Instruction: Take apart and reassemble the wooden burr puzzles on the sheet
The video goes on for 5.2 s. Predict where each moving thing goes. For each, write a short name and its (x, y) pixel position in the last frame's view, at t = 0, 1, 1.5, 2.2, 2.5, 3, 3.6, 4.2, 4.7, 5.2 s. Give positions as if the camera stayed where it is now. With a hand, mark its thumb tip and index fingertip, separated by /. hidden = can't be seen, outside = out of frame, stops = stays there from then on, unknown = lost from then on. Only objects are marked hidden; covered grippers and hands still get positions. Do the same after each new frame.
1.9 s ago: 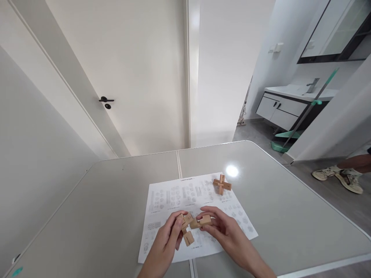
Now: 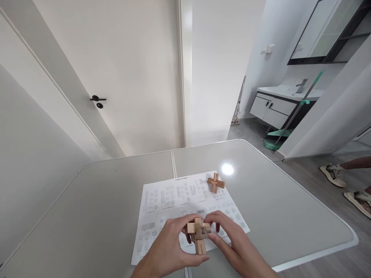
light wooden block burr puzzle: (199, 233) (226, 201) (221, 204) stops
flat brown notched puzzle piece: (216, 183) (216, 183) (216, 183) (216, 183) (216, 185) (198, 209) (199, 238) (203, 235) (204, 236) (201, 232)
flat brown notched puzzle piece: hidden hidden hidden hidden hidden hidden hidden hidden (210, 227) (202, 221)
flat brown slotted puzzle piece: hidden hidden hidden hidden hidden hidden hidden hidden (203, 233) (194, 233)
left hand: (208, 263)/(206, 227) (150, 235)/(149, 215) (145, 244)/(139, 222) (146, 244)/(139, 223) (144, 246)/(140, 225) (164, 242)/(162, 223) (207, 261)/(199, 219) (210, 258)/(200, 217) (219, 255)/(204, 215) (207, 240)/(203, 226)
right hand: (211, 232)/(205, 225) (232, 204)/(232, 209) (236, 222)/(235, 220) (238, 216)/(234, 217) (223, 183)/(224, 186) (210, 207)/(207, 210) (210, 240)/(206, 241) (213, 241)/(209, 236) (217, 252)/(214, 248) (217, 252)/(211, 252)

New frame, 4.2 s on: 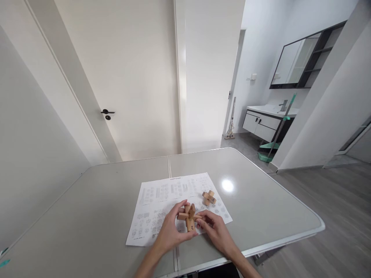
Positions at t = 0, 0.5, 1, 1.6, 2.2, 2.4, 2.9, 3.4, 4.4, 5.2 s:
flat brown notched puzzle piece: (190, 217) (190, 214) (188, 212) (194, 206) stops
flat brown notched puzzle piece: hidden (195, 205) (189, 203) (176, 209) (180, 216) (182, 213) (192, 217) (195, 215) (196, 203) (193, 204)
flat brown slotted puzzle piece: hidden (189, 209) (182, 209) (174, 210) (176, 217) (179, 215) (190, 219) (186, 216) (168, 198) (189, 208)
left hand: (195, 234)/(189, 202) (200, 224)/(191, 197) (192, 214)/(191, 209) (169, 199)/(181, 218) (172, 201)/(186, 211) (173, 201)/(189, 207) (179, 204)/(197, 209) (181, 204)/(191, 212) (168, 194)/(176, 199) (193, 210)/(187, 213)
right hand: (198, 219)/(196, 219) (199, 222)/(198, 224) (197, 218)/(195, 224) (199, 207)/(198, 209) (197, 210)/(199, 213) (199, 210)/(199, 209) (200, 223)/(192, 209) (203, 222)/(197, 213) (204, 212)/(200, 206) (204, 206)/(201, 201)

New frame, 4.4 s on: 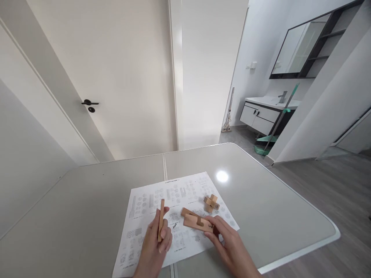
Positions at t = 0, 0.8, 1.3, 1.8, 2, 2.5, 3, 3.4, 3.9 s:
light wooden block burr puzzle: (211, 203) (211, 203) (211, 203) (211, 203) (211, 203) (211, 203) (210, 200) (209, 198) (193, 203)
flat brown notched puzzle piece: (188, 213) (188, 213) (194, 212) (193, 208) (173, 196) (134, 197) (133, 195) stops
flat brown notched puzzle piece: (198, 223) (194, 219) (194, 220) (192, 215) (174, 202) (137, 200) (135, 199) (132, 202) (132, 202)
flat brown slotted puzzle piece: (161, 219) (189, 226) (193, 231) (190, 224) (175, 210) (139, 204) stops
left hand: (162, 212)/(172, 214) (194, 227)/(186, 230) (195, 228)/(192, 218) (193, 221)/(193, 212) (179, 207)/(175, 201) (135, 202)/(132, 200) (133, 202)/(132, 193) (169, 207)/(172, 207) (199, 212)/(194, 193)
right hand: (208, 232)/(202, 222) (205, 217)/(201, 211) (206, 219)/(200, 210) (208, 218)/(203, 208) (208, 219)/(203, 209) (216, 212)/(211, 210) (217, 207)/(217, 202) (210, 203)/(208, 198) (200, 201)/(196, 200)

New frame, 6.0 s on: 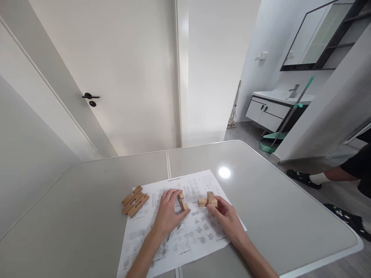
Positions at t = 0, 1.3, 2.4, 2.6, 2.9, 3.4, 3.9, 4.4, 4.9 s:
light wooden block burr puzzle: (208, 202) (200, 213) (182, 202) (182, 203) (186, 202) (178, 203) (124, 233) (133, 223) (132, 223)
left hand: (188, 209)/(185, 193) (191, 212)/(194, 214) (182, 214)/(174, 218) (183, 216)/(177, 205) (193, 217)/(186, 190) (185, 209)/(181, 196) (132, 232)/(122, 225) (139, 218)/(126, 217) (147, 196)/(123, 189)
right hand: (209, 203)/(206, 203) (207, 223)/(196, 202) (189, 201)/(188, 205) (189, 202)/(186, 204) (197, 200)/(192, 201) (199, 200)/(196, 201) (197, 204)/(196, 204) stops

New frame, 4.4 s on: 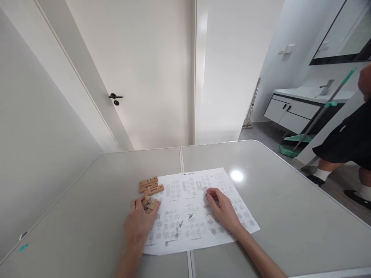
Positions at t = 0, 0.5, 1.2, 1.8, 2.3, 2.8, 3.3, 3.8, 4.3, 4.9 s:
light wooden block burr puzzle: (150, 205) (149, 205) hidden hidden hidden (150, 195) (155, 193) hidden hidden hidden
flat brown notched puzzle piece: (148, 181) (151, 178) (160, 182) (161, 180) (166, 181) stops
flat brown notched puzzle piece: (149, 187) (151, 183) (157, 186) (158, 185) (161, 185) (160, 186) (160, 186) (162, 186) (163, 186) (161, 183)
left hand: (156, 200)/(144, 199) (162, 184)/(142, 175) (162, 188)/(156, 175) (163, 185)/(156, 176) (166, 189)/(161, 177) (156, 197)/(148, 186) (163, 192)/(155, 180) (166, 189)/(161, 176) (167, 192)/(160, 178) (162, 189)/(157, 177)

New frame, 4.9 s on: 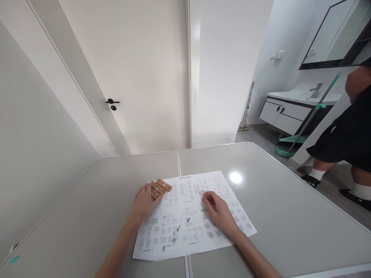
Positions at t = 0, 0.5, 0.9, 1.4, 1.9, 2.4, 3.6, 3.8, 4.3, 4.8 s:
light wooden block burr puzzle: hidden hidden hidden hidden (158, 199) (145, 201) stops
flat brown notched puzzle piece: (159, 188) (159, 188) (160, 188) (161, 189) (165, 193) (165, 193) (195, 196) (194, 197) (191, 197) (203, 191)
flat brown slotted puzzle piece: (155, 194) (153, 192) (156, 193) (157, 193) hidden hidden (187, 191) (188, 192) (183, 189) (165, 178)
left hand: (161, 194)/(155, 182) (158, 193)/(151, 182) (164, 192)/(156, 180) (165, 191)/(159, 180) (165, 203)/(161, 186) (155, 198)/(151, 188) (190, 195)/(194, 189) (193, 199)/(192, 187) (184, 194)/(185, 186) (175, 185)/(167, 187)
right hand: (206, 199)/(204, 200) (206, 199)/(204, 200) (206, 199)/(204, 200) (206, 198)/(204, 200) (206, 200)/(203, 201) (172, 203)/(165, 199) (202, 196)/(200, 200) (202, 199)/(199, 202) (200, 198)/(195, 197) (210, 193)/(208, 195)

